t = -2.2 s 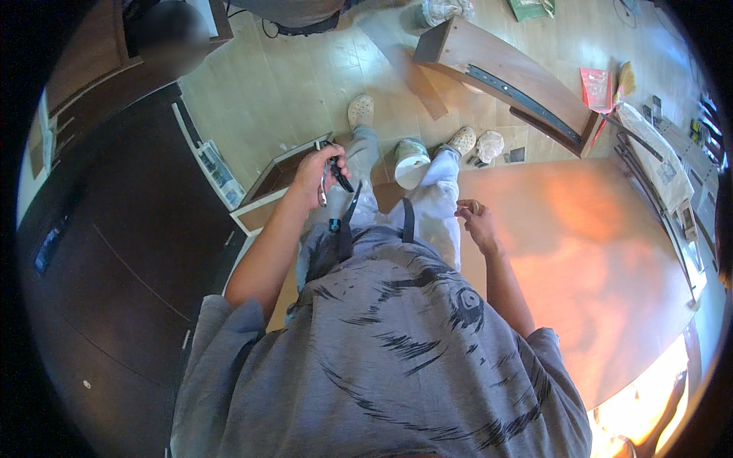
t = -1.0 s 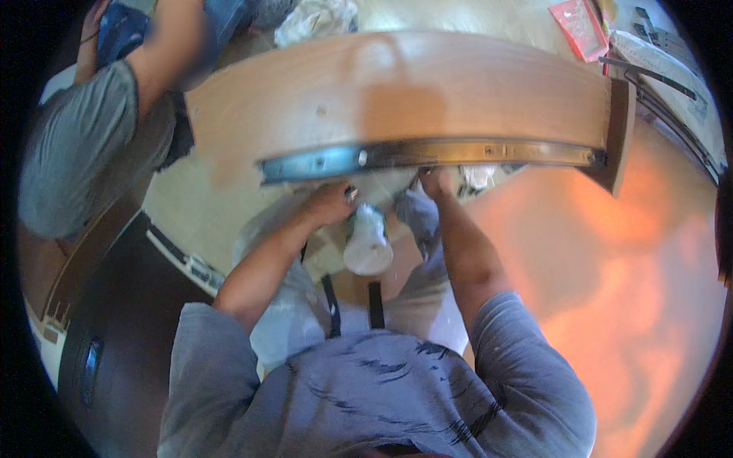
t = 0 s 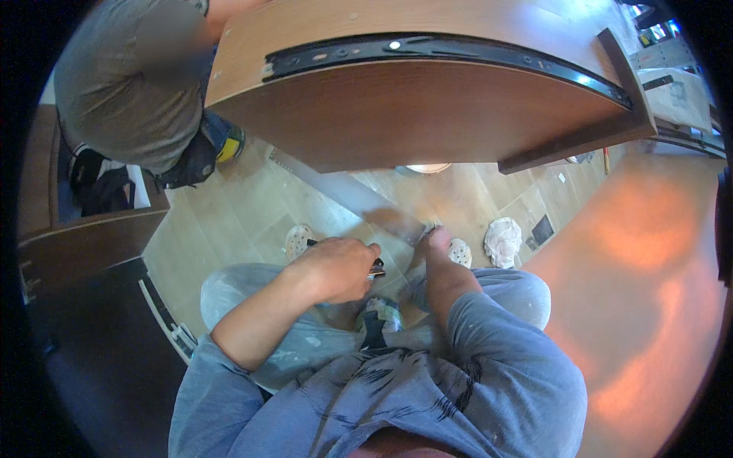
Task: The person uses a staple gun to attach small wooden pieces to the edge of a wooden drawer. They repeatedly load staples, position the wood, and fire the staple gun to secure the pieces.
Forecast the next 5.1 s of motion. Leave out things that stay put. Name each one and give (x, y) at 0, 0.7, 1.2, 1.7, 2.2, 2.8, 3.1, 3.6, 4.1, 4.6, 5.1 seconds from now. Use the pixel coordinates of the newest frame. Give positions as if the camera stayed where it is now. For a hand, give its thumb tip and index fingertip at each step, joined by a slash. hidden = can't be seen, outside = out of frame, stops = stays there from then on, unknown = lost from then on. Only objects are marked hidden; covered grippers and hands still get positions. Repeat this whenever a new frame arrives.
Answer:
black and chrome hole punch pliers: (373, 268) (365, 232) (361, 240) (373, 212) (340, 220) (344, 223) (346, 226) (346, 226) (346, 224) (347, 219) (359, 206)
small knife with pale wooden handle: hidden (452, 223) (431, 232) (417, 214) (437, 193) (443, 193) (439, 196) (434, 195) (436, 192) (441, 187) outside
left hand: (362, 282)/(362, 265) (352, 246)/(351, 232) (345, 246)/(345, 231) (381, 221)/(376, 212) (382, 207)/(390, 198) (372, 195)/(377, 199) (370, 192)/(376, 195) (371, 193)/(375, 197) (372, 191)/(373, 196) (373, 187)/(374, 193) (394, 182)/(389, 178)
right hand: (421, 230)/(427, 232) (438, 233)/(443, 233) (429, 232)/(431, 233) (415, 239)/(419, 235) (385, 199)/(394, 195) (394, 206)/(392, 198) (388, 207)/(389, 194) (387, 201)/(385, 192) (386, 198)/(387, 193) (396, 189)/(397, 187) (429, 18)/(422, 3)

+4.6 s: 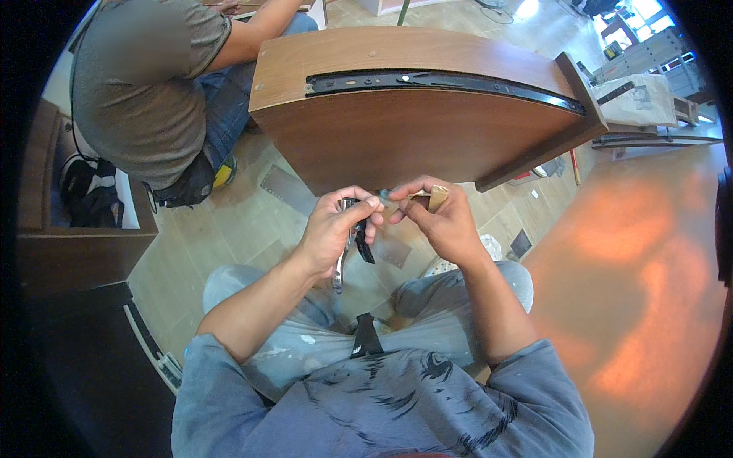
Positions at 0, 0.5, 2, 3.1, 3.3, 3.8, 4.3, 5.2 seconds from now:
black and chrome hole punch pliers: (353, 232) (361, 223) (361, 221) (353, 231) (404, 199) (482, 175) (465, 181) (497, 182)
small knife with pale wooden handle: (436, 199) (473, 38) (455, 236) (372, 222) hidden hidden hidden hidden
left hand: (376, 201)/(376, 208) (391, 200)/(386, 197) (394, 215)/(397, 207) (473, 68)/(462, 54) (545, 39)/(537, 32) outside (245, 86)/(247, 88) (259, 85)/(255, 74)
right hand: (397, 203)/(397, 201) (435, 54)/(429, 42) (406, 213)/(413, 205) (361, 237)/(351, 235) (392, 205)/(385, 202) (464, 161)/(457, 166) (443, 169)/(438, 171) (463, 165)/(461, 167)

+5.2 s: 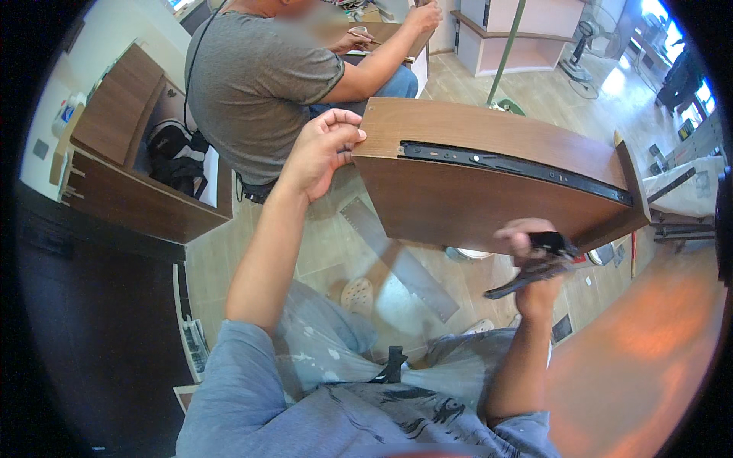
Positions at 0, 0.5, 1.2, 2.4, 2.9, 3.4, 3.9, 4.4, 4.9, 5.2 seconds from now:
black and chrome hole punch pliers: (541, 259) (651, 255) (649, 242) (541, 140) (543, 144) (540, 145) (597, 169) (470, 326) (474, 324) (479, 313)
left hand: (363, 132)/(361, 120) (363, 134)/(373, 99) (359, 123)/(375, 100) (284, 94)/(300, 78) (296, 99)/(313, 87) (319, 120)/(330, 128) (393, 243)/(389, 252) (434, 287)/(431, 294) (418, 278)/(413, 286) (417, 288)/(408, 283)
right hand: (511, 238)/(511, 239) (666, 238)/(656, 221) (660, 218)/(650, 204) (556, 150)/(569, 144) (593, 137)/(588, 112) (557, 144)/(565, 131) (573, 158)/(594, 141) (460, 335)/(458, 314) (468, 335)/(465, 315) (473, 324)/(471, 303)

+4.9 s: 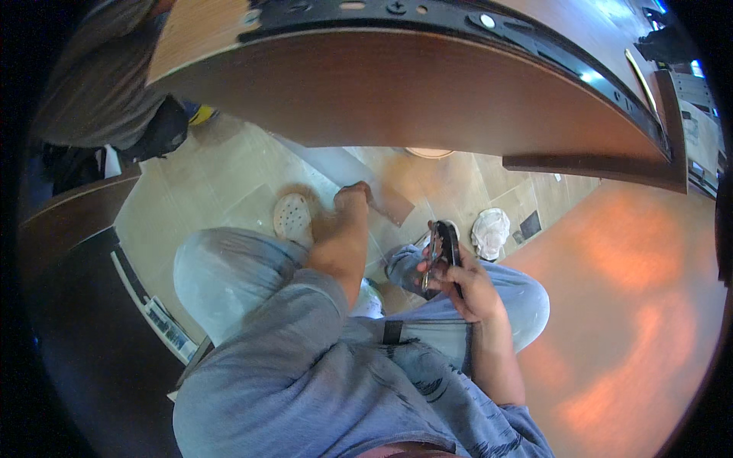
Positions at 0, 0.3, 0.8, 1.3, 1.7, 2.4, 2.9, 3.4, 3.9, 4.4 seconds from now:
black and chrome hole punch pliers: (442, 250) (447, 239) (447, 236) (440, 248) (432, 257) (422, 251) (419, 242) (411, 230) (411, 227) (412, 217)
brown laminate strip with punched holes: (338, 167) (331, 164) (327, 168) (323, 199) (316, 260) (294, 244) (311, 234) (330, 220) (335, 217) (333, 203)
left hand: (360, 177)/(355, 186) (361, 188)/(348, 183) (361, 198)/(380, 176) (337, 228)/(378, 187) (328, 246)/(372, 177) (317, 238)/(360, 172) (325, 233)/(361, 173) (327, 229)/(361, 177) (328, 235)/(359, 171) (326, 216)/(357, 160)
right hand: (439, 273)/(430, 242) (445, 261)/(437, 229) (443, 254)/(439, 226) (429, 274)/(429, 255) (435, 291)/(419, 272) (429, 281)/(418, 264) (423, 274)/(426, 259) (416, 265)/(424, 246) (411, 260)/(426, 240) (407, 252)/(429, 235)

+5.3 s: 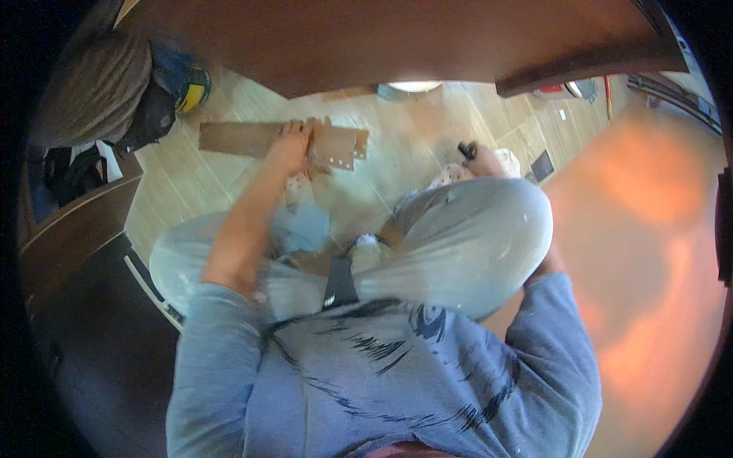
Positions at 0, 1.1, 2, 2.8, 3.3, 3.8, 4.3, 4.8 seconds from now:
black and chrome hole punch pliers: (467, 151) hidden (450, 181) (450, 181) (450, 181) (450, 181) (438, 165) (449, 155)
brown laminate strip with punched holes: (283, 142) (273, 155) (219, 180) (219, 180) (219, 180) (219, 180) (277, 160) (311, 131)
left hand: (305, 165)/(311, 124) (373, 192)/(381, 154) (327, 2)/outside (264, 1)/outside (276, 11)/outside (357, 148)/(351, 148) (334, 173)/(333, 188) (371, 155)/(367, 152)
right hand: (459, 163)/(467, 150) (433, 148)/(433, 147) outside (337, 2)/outside (341, 3)/outside (528, 153)/(526, 147) (439, 186)/(452, 164) (448, 171)/(449, 164)

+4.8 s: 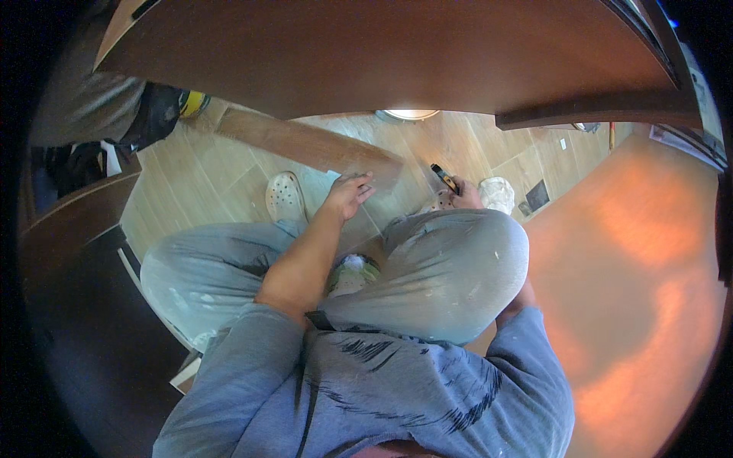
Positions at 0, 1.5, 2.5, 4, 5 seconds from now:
black and chrome hole punch pliers: (446, 179) (275, 262) (202, 223) (192, 234) (208, 203)
brown laminate strip with punched holes: (312, 147) (171, 192) (183, 182) (207, 171) (189, 182)
left hand: (368, 174)/(365, 170) (139, 229)/(139, 222) (157, 231)/(160, 225) (167, 238)/(168, 241) (144, 244)/(145, 238)
right hand: (444, 194)/(445, 187) (272, 311)/(248, 263) (186, 263)/(187, 251) (184, 267)/(206, 267) (205, 238)/(220, 229)

